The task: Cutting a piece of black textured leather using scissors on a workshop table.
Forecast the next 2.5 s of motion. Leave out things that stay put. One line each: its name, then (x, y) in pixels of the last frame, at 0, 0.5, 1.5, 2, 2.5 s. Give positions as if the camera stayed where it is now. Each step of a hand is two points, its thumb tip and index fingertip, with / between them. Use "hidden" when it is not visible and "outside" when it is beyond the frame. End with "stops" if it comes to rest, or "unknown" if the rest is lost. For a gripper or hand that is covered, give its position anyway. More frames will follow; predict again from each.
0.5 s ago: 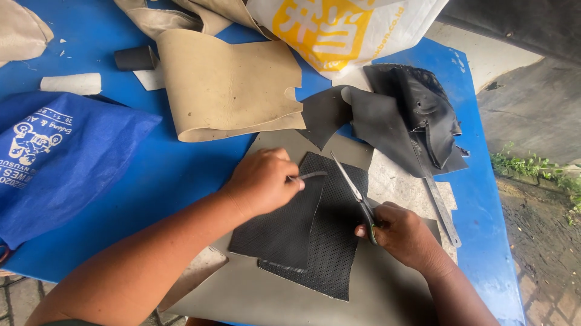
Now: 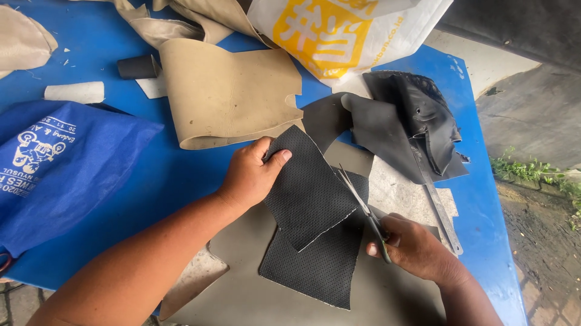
black textured leather piece: (307, 187) (303, 183) (297, 207) (292, 196) (288, 196)
left hand: (287, 153)/(280, 154) (282, 149)/(269, 153) (292, 173)/(294, 169) (288, 168)/(295, 153) (288, 168)/(297, 151)
right hand: (366, 247)/(387, 246) (374, 250)/(392, 248) (362, 256)/(387, 252) (367, 257)/(393, 250) (374, 260)/(397, 248)

